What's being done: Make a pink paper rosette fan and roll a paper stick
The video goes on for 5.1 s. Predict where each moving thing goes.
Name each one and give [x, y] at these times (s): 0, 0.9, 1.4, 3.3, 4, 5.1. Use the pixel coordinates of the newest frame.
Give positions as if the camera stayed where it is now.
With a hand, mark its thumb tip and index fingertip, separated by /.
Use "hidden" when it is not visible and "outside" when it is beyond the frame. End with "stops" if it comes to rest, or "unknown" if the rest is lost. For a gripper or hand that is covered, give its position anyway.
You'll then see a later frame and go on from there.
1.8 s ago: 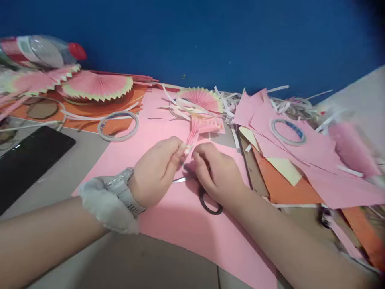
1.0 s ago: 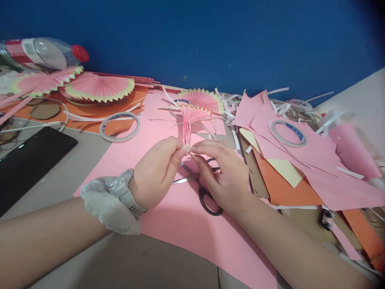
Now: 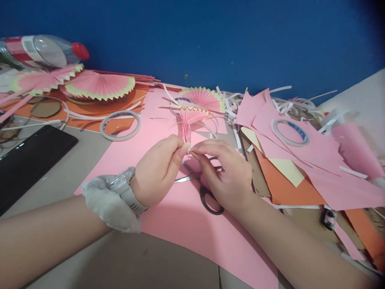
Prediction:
pink pleated paper fan with orange and yellow edge: [188, 124] [188, 125] [182, 129] [214, 104] [211, 106] [232, 114]
left hand: [186, 146]/[185, 159] [186, 145]/[185, 156] [185, 145]/[184, 158] [170, 138]/[180, 151] [171, 139]/[179, 153] [179, 144]/[185, 159]
right hand: [199, 154]/[191, 153] [196, 152]/[192, 147] [196, 154]/[185, 149] [243, 131]/[230, 129] [233, 122]/[232, 113] unknown

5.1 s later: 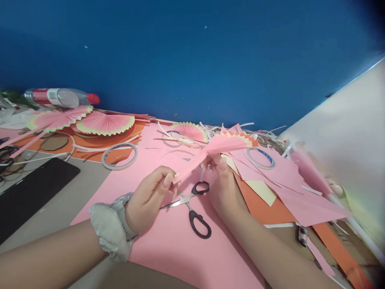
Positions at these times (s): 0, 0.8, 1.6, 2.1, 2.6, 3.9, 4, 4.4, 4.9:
pink pleated paper fan with orange and yellow edge: [206, 153] [207, 163] [203, 161] [202, 158] [200, 165] [184, 174] [182, 175] [181, 183] [169, 178]
left hand: [170, 175]/[175, 187] [187, 183]/[181, 189] [171, 171]/[172, 181] [173, 172]/[174, 182] [179, 179]/[190, 196] [181, 169]/[184, 178] [180, 168]/[183, 175] [180, 167]/[179, 178] [167, 158]/[176, 164]

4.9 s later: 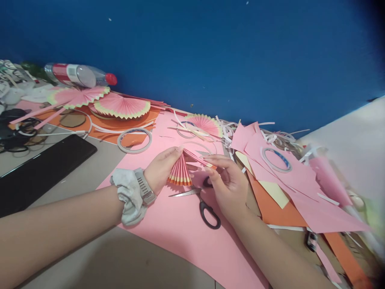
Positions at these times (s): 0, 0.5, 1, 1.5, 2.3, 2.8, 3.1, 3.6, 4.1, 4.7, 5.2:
pink pleated paper fan with orange and yellow edge: [185, 166] [176, 164] [176, 163] [174, 165] [174, 164] [173, 164] [171, 164] [168, 162] [173, 159] [190, 175] [204, 167]
left hand: [185, 147]/[193, 154] [178, 142]/[184, 146] [176, 144]/[184, 144] [175, 143]/[182, 145] [175, 144]/[180, 146] [175, 144]/[180, 145] [172, 142]/[176, 146] [169, 138]/[173, 143] [181, 146]/[181, 147] [197, 178]/[197, 151] [199, 171]/[202, 164]
right hand: [208, 168]/[207, 164] [193, 171]/[188, 167] [193, 173]/[186, 168] [190, 176]/[183, 173] [186, 180]/[181, 173] [186, 180]/[178, 175] [184, 183]/[174, 174] [176, 189]/[167, 173] [175, 192]/[165, 182] [194, 172]/[195, 172] [202, 170]/[207, 163]

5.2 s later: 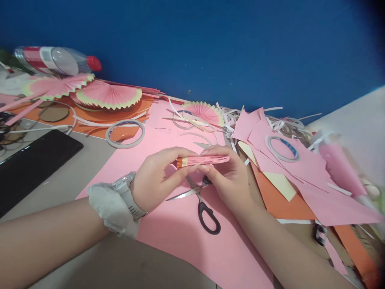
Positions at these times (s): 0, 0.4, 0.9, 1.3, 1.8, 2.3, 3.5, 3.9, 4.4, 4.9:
pink pleated paper fan with orange and yellow edge: [202, 161] [199, 155] [199, 151] [198, 149] [187, 163] [199, 150] [189, 137] [189, 140] [190, 151] [192, 151]
left hand: [197, 166]/[200, 158] [195, 156]/[194, 160] [191, 147]/[190, 153] [186, 141]/[189, 143] [188, 145]/[189, 144] [195, 154]/[192, 157] [178, 136]/[179, 139] [176, 134]/[180, 138] [186, 143]/[188, 139] [192, 154]/[193, 143]
right hand: [200, 164]/[205, 157] [204, 153]/[202, 161] [212, 147]/[208, 159] [211, 150]/[204, 151] [199, 163]/[197, 157] [221, 147]/[216, 157] [199, 159]/[199, 164] [204, 158]/[203, 169] [211, 155]/[218, 172] [207, 153]/[213, 172]

